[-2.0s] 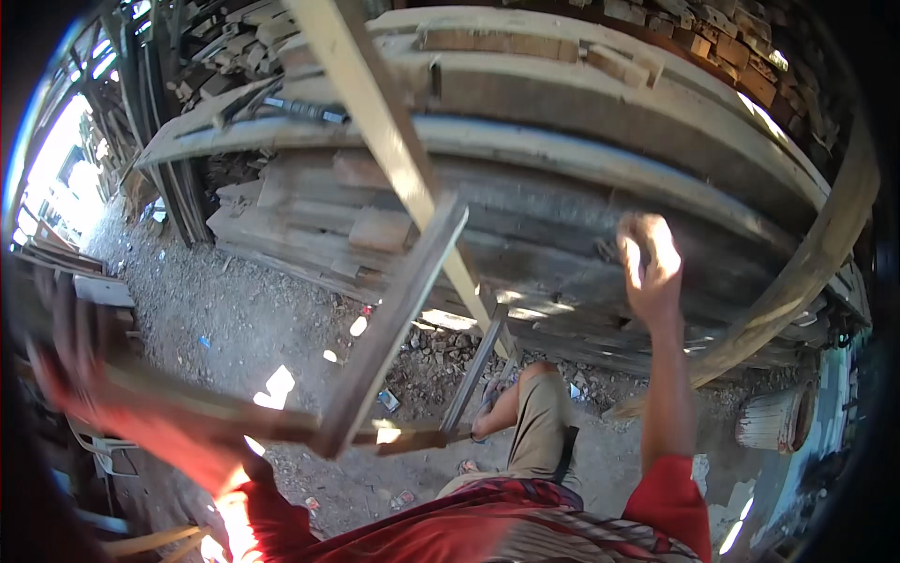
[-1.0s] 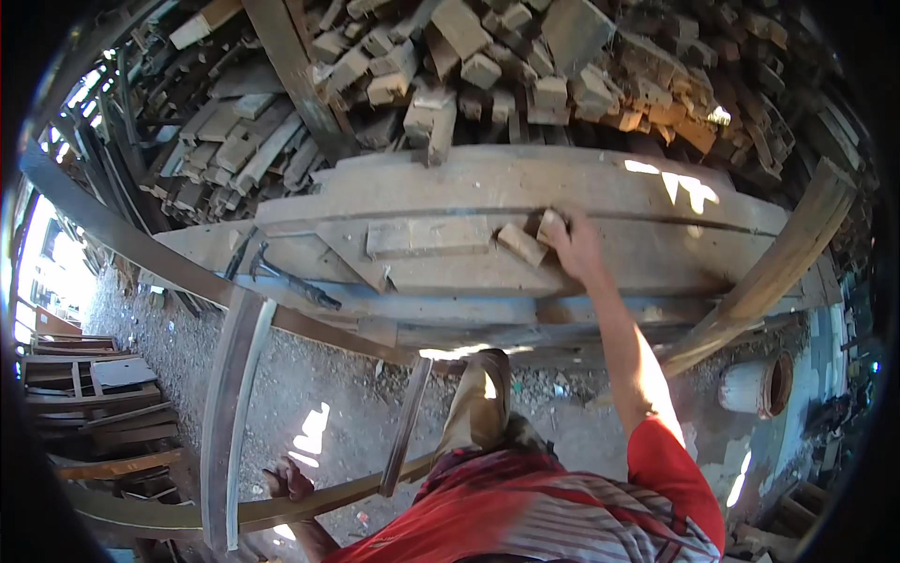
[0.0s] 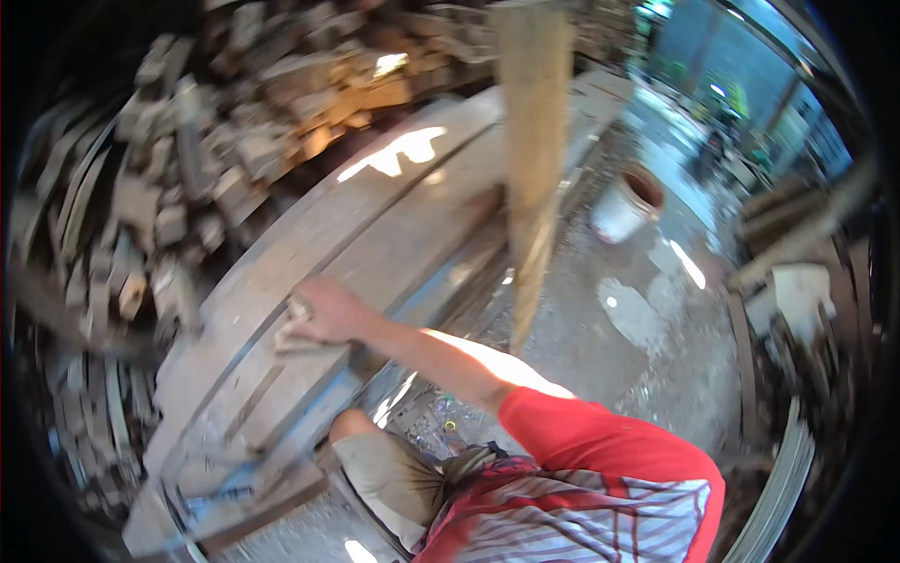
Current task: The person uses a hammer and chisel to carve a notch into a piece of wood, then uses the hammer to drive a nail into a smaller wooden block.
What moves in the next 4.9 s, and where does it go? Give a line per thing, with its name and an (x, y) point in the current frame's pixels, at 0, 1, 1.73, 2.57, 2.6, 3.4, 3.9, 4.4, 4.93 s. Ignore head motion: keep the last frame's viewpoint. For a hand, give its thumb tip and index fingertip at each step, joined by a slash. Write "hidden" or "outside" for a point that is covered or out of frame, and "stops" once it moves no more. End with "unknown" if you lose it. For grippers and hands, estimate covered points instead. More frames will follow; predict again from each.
left hand: (362, 511)/(374, 515) (432, 550)/(441, 550) outside outside outside unknown
right hand: (291, 329)/(299, 293) (205, 154)/(234, 89) (199, 133)/(206, 97) (208, 124)/(218, 88) (208, 123)/(218, 87) (209, 127)/(223, 86) (197, 136)/(210, 93) (198, 137)/(209, 95) (201, 128)/(213, 87)

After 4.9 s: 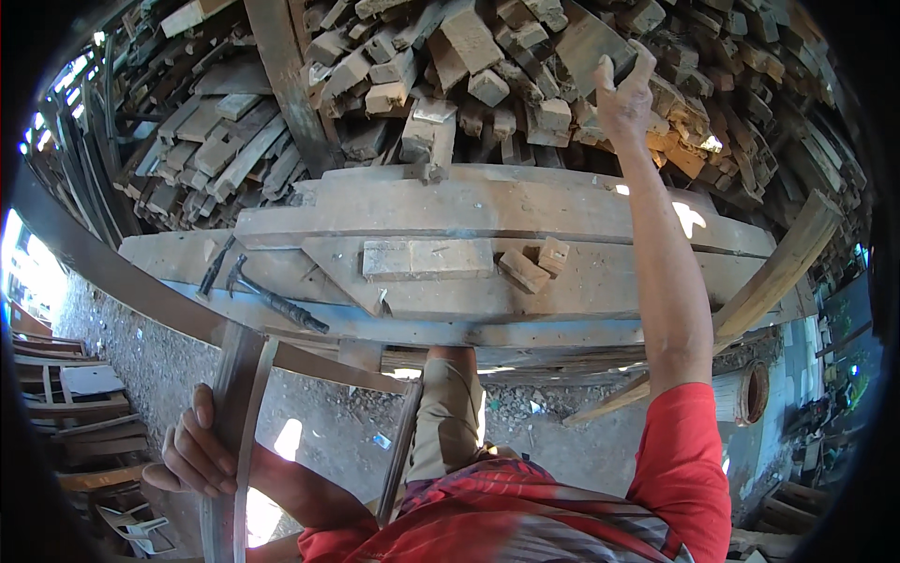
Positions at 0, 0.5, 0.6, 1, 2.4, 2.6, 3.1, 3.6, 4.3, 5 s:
claw hammer with dark handle: (274, 300) (274, 300) (274, 300) hidden (304, 267) (380, 266) (541, 269) (613, 300) (615, 307) (630, 262)
chisel with mushroomed handle: (215, 266) (215, 266) (215, 266) (215, 266) (215, 266) (215, 266) (208, 275) (221, 306) (347, 424) (430, 329)
left hand: (141, 459)/(210, 491) (147, 477)/(219, 510) (144, 477)/(220, 510) (249, 348)/(242, 352) (219, 304)/(204, 308) (210, 293)/(195, 297) (215, 289)/(202, 294) (199, 333)/(182, 334) (366, 408)/(362, 408) (405, 303)/(391, 274)
right hand: (604, 60)/(632, 44) (613, 63)/(645, 53) (614, 65)/(651, 55) (416, 294)/(416, 266) (367, 322)/(374, 294) (439, 341)/(447, 318) (556, 340)/(560, 346) (608, 336)/(605, 352) (604, 327)/(604, 339) (627, 290)/(642, 273)

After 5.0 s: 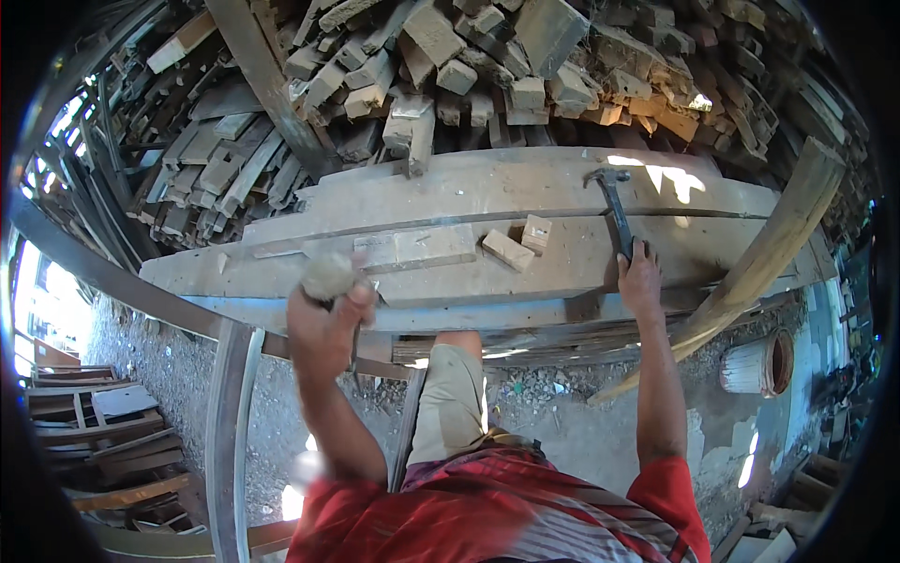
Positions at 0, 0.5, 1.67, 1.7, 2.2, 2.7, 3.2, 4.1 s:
chisel with mushroomed handle: (336, 296) (381, 119) hidden hidden (425, 42) (424, 45) (423, 48) (424, 35)
left hand: (361, 284)/(358, 260) (362, 89)/(362, 92) outside outside (459, 40)/(456, 30) (458, 38)/(451, 31) (457, 41)/(451, 33) (461, 31)/(456, 27)
right hand: (622, 257)/(637, 238) (620, 255)/(636, 239) (626, 264)/(642, 250) (625, 264)/(641, 250) (625, 260)/(640, 248) (623, 260)/(638, 248) (623, 260)/(637, 248) (624, 263)/(634, 256)

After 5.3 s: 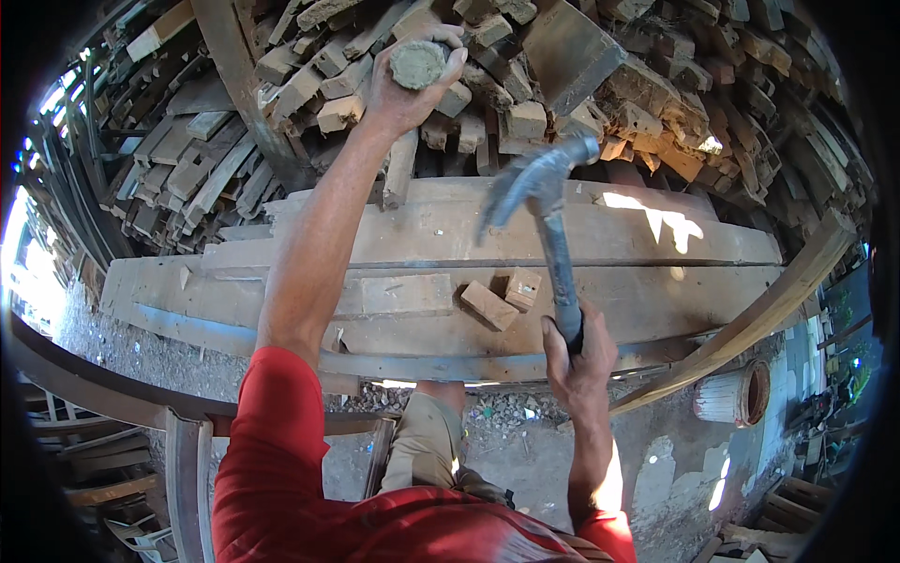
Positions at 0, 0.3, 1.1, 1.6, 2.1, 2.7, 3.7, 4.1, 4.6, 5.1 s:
claw hammer with dark handle: (557, 253) (476, 207) (484, 134) (564, 226) (593, 251) (606, 275) stops
chisel with mushroomed handle: (423, 61) (430, 70) (419, 60) (413, 54) (381, 59) (556, 259) (662, 270) stops
thin wood sliver: hidden hidden hidden hidden hidden hidden (422, 36) (445, 106) (448, 135) (455, 153)
left hand: (466, 59)/(463, 51) (473, 65)/(469, 47) (451, 74)/(449, 50) (435, 35)/(424, 30) (350, 51)/(357, 50) (545, 303)/(559, 249) (415, 35)/(420, 39) (426, 99)/(424, 112) (430, 129)/(420, 141) (434, 142)/(436, 150)
right hand: (548, 323)/(569, 303) (521, 253)/(542, 222) (503, 209)/(530, 201) (554, 281)/(575, 279) (605, 290)/(620, 285) (592, 251)/(558, 245) (660, 276)/(661, 264) (658, 269)/(658, 259) stops

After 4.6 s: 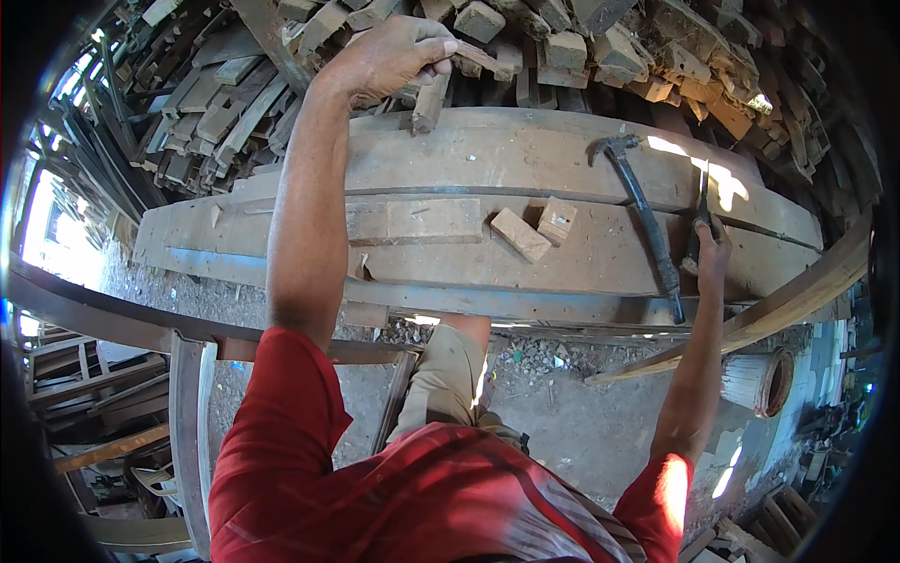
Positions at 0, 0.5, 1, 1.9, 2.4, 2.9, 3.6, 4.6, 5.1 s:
thin wood sliver: (475, 55) (484, 73) (499, 87) (508, 97) (508, 100) (507, 103) (490, 94) (467, 90) (371, 169)
left hand: (454, 47)/(446, 62) (460, 61)/(464, 71) (493, 71)/(485, 80) (515, 71)/(512, 72) (516, 75)/(515, 75) (514, 79)/(512, 79) (484, 82)/(483, 70) (451, 75)/(452, 68) (203, 266)/(150, 241)
right hand: (701, 221)/(700, 213) (701, 221)/(700, 214) (701, 223)/(702, 214) (700, 222)/(698, 214) (700, 223)/(698, 215) (700, 222)/(699, 214) (699, 223)/(697, 217) (700, 220)/(698, 214) (671, 227)/(677, 204)

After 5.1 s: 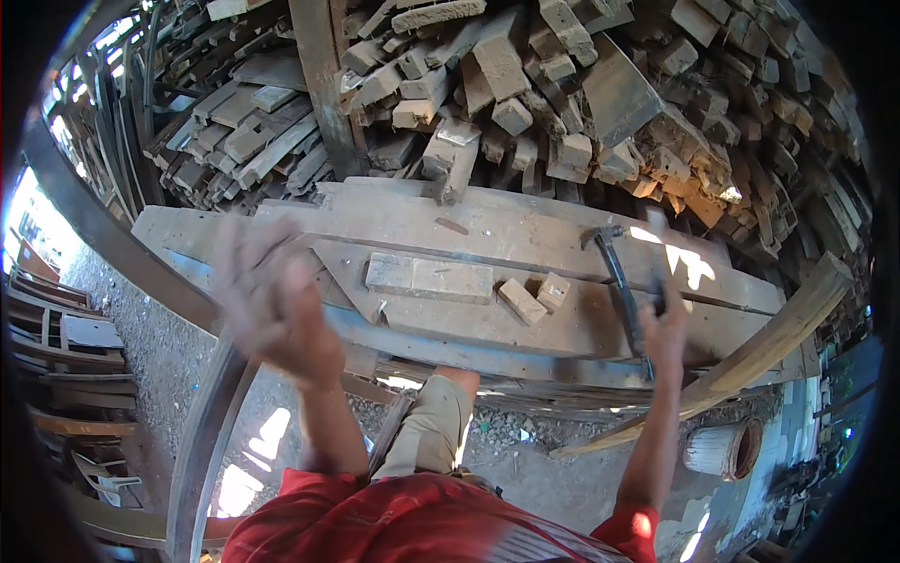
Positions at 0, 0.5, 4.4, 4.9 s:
chisel with mushroomed handle: (658, 281) (446, 244) (458, 248) (458, 248)
left hand: (290, 266)/(225, 228) (172, 286)/(98, 273) unknown
right hand: (644, 299)/(650, 280) (463, 251)/(452, 228) (637, 321)/(643, 314) (636, 321)/(642, 315)

